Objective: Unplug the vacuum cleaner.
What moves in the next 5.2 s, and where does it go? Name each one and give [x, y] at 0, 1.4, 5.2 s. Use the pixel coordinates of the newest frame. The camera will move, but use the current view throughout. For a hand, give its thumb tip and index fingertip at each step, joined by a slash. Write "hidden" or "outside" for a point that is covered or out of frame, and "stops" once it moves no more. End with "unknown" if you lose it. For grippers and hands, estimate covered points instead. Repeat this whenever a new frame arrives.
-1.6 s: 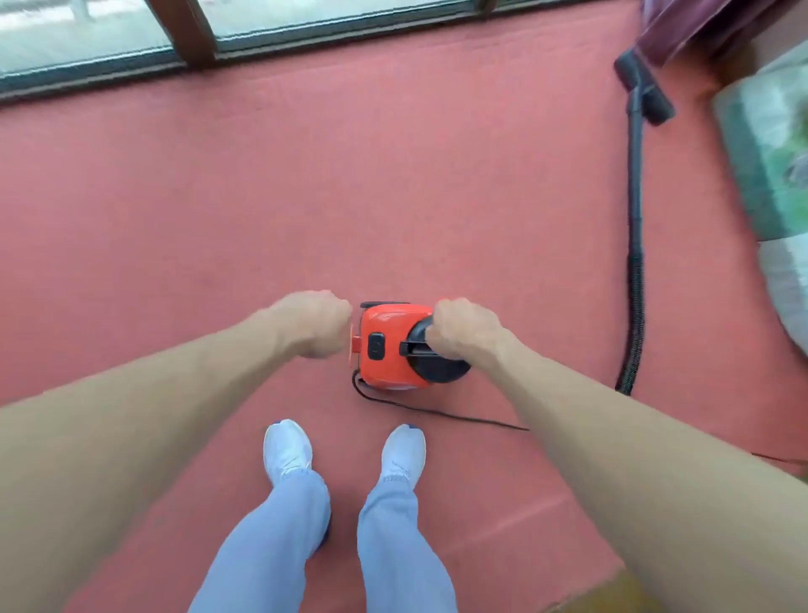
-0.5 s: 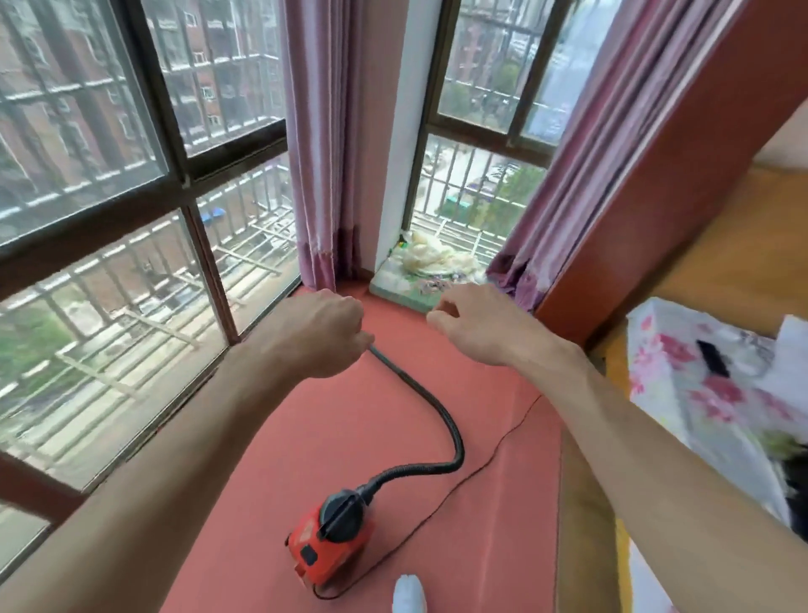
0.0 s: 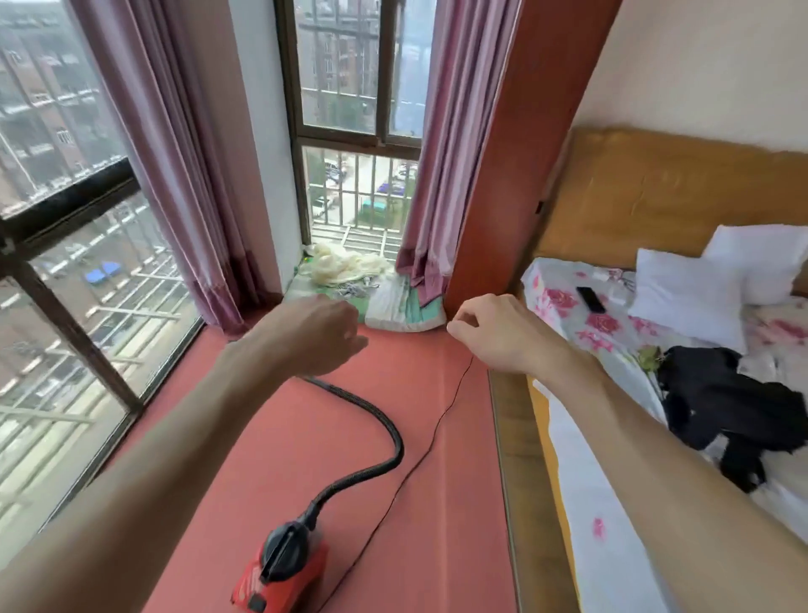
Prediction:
black power cord with plug: [407, 478] [407, 478] [539, 246]
left hand: [369, 333]/[348, 338] [591, 226]/[577, 228] [537, 253]/[537, 251]
right hand: [449, 318]/[461, 334] [653, 240]/[658, 252] [535, 233]/[530, 236]

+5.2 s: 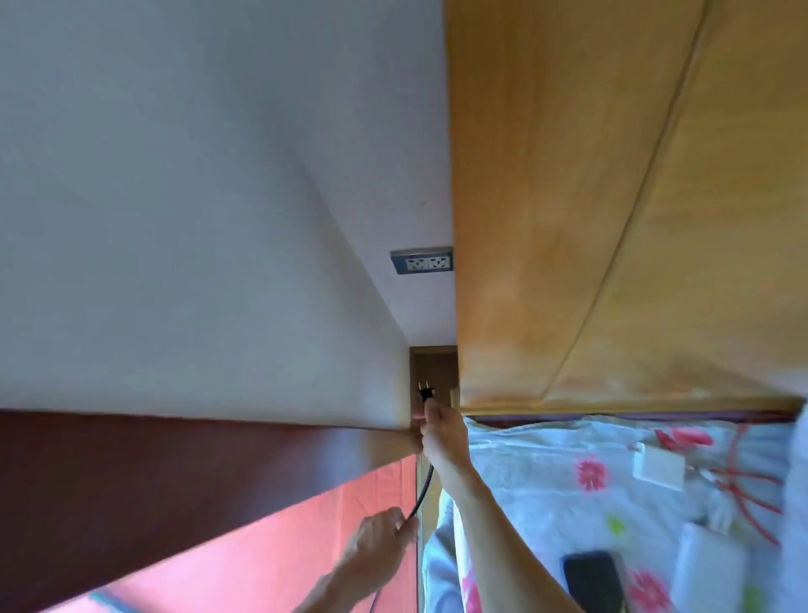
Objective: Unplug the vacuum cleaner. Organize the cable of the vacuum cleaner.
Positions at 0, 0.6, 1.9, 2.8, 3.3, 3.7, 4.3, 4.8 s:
black power cord with plug: [425, 487] outside outside hidden hidden hidden hidden hidden
left hand: [417, 520]/[407, 544] outside unknown
right hand: [427, 399]/[409, 420] outside outside unknown

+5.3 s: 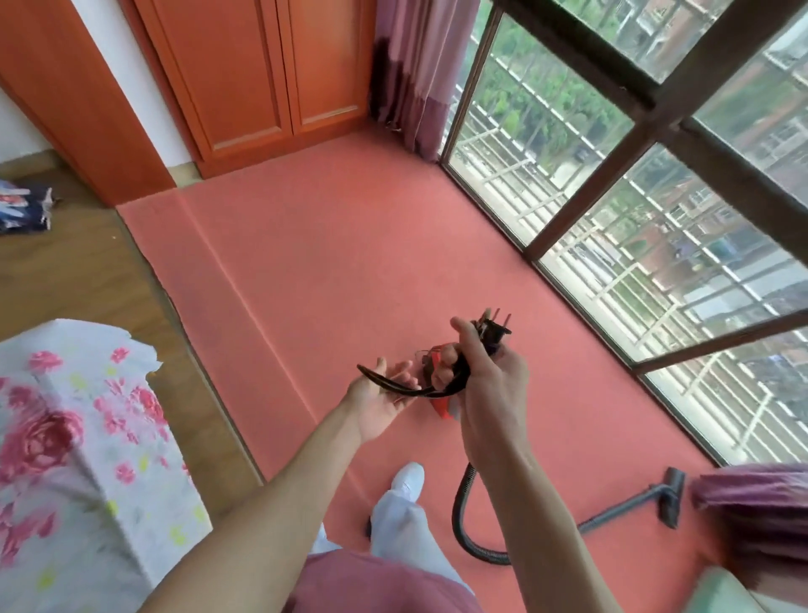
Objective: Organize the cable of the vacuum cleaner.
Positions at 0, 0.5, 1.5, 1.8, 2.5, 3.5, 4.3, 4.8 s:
black power cord with plug: [417, 386] [550, 316] [447, 266] [431, 257] [452, 218] [477, 226] [456, 296] [443, 338]
left hand: [378, 359]/[406, 370] [510, 276]/[536, 287] [423, 234]/[443, 231] [421, 226]/[443, 237] [444, 175]/[453, 198] [480, 211]/[481, 210] unknown
right hand: [460, 322]/[450, 329] [619, 284]/[598, 309] [486, 300]/[479, 293] [455, 292]/[445, 282] [460, 238]/[456, 235] [484, 248]/[494, 242] unknown

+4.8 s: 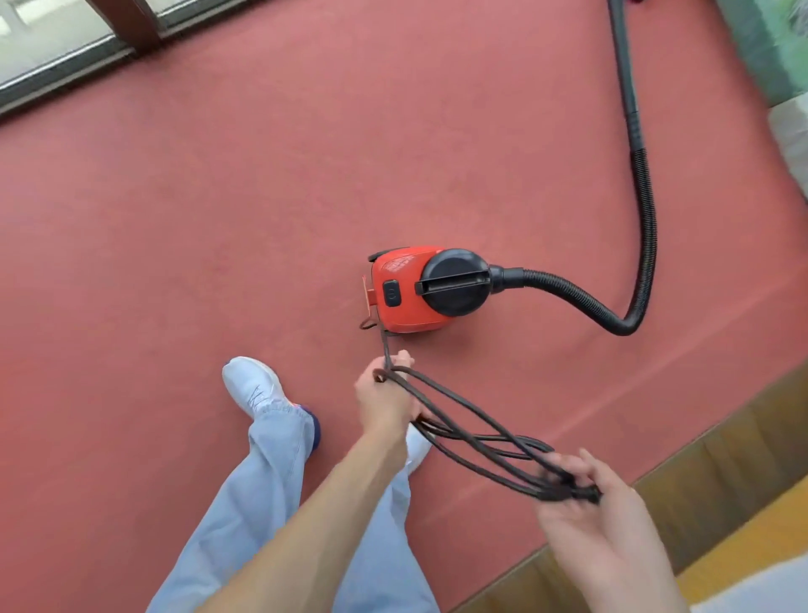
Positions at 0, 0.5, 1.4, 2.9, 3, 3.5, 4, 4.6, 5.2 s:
black power cord with plug: [480, 442] [338, 372] [310, 377] [333, 335] [328, 328] [382, 290] [379, 308] [420, 291] [442, 286]
left hand: [403, 361]/[412, 367] [316, 349]/[311, 388] [304, 378]/[312, 423] [326, 399]/[313, 413] [320, 400]/[312, 405] [385, 363]/[386, 372] [406, 279]/[422, 290] [452, 274]/[451, 272] [460, 263]/[464, 272]
right hand: [570, 442]/[591, 459] [401, 348]/[392, 362] [337, 333]/[304, 399] [319, 306]/[315, 333] [322, 288]/[317, 323] [355, 296]/[362, 310] [405, 321]/[403, 305] [458, 284]/[444, 284] [473, 274]/[467, 272]

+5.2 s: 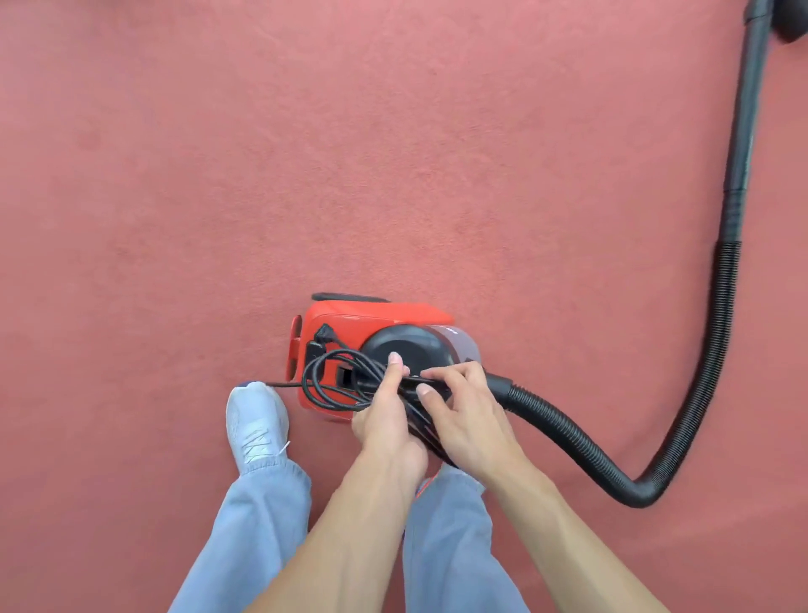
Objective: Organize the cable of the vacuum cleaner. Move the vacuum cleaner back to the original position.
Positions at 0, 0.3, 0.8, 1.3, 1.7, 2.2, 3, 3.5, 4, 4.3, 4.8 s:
red canister vacuum cleaner: [383, 356] [381, 352] [459, 232] [553, 251] [558, 239] [599, 225] [588, 220] stops
black power cord with plug: [366, 389] [350, 369] [495, 243] [653, 214] [678, 190] [691, 175] [677, 192] [672, 186] stops
black vacuum hose and wand with floor nozzle: [727, 246] [727, 246] [727, 246] [724, 260] [740, 245] [738, 238] [654, 235] [647, 177] [589, 261] [576, 259] [638, 331]
left hand: [408, 359]/[409, 377] [404, 362]/[397, 366] [528, 261]/[514, 250] [659, 240]/[681, 234] [670, 230]/[657, 220] [682, 213]/[677, 216] [669, 204]/[656, 188] [657, 207]/[650, 189] [655, 208]/[644, 194] [661, 202]/[641, 192] [645, 207]/[638, 193]
right hand: [422, 384]/[419, 372] [429, 406]/[423, 373] [622, 498]/[655, 511] [576, 483]/[575, 483] [606, 445]/[599, 447] [537, 372]/[521, 384] [679, 289]/[685, 308] [713, 213]/[683, 239] [719, 258]/[734, 249] [699, 200]/[733, 173] [750, 292]/[732, 254]

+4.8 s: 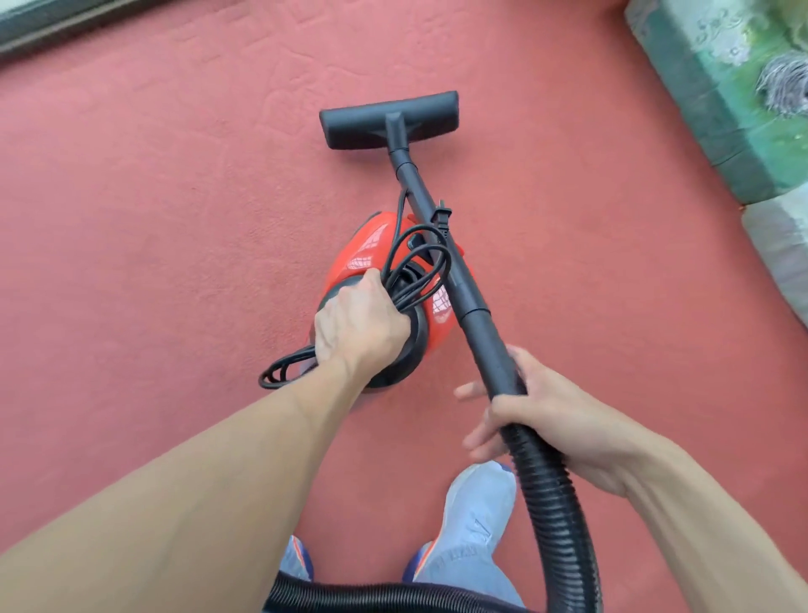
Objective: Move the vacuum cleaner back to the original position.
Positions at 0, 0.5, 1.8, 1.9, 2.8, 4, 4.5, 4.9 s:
red canister vacuum cleaner: [391, 297] [374, 339] hidden hidden hidden hidden hidden hidden
black power cord with plug: [404, 276] [358, 270] hidden hidden hidden hidden hidden hidden
black vacuum hose and wand with floor nozzle: [502, 386] [445, 381] hidden hidden hidden hidden hidden hidden
left hand: [388, 309]/[381, 293] [381, 321]/[373, 326] unknown
right hand: [472, 418]/[466, 358] [411, 356]/[417, 392] unknown

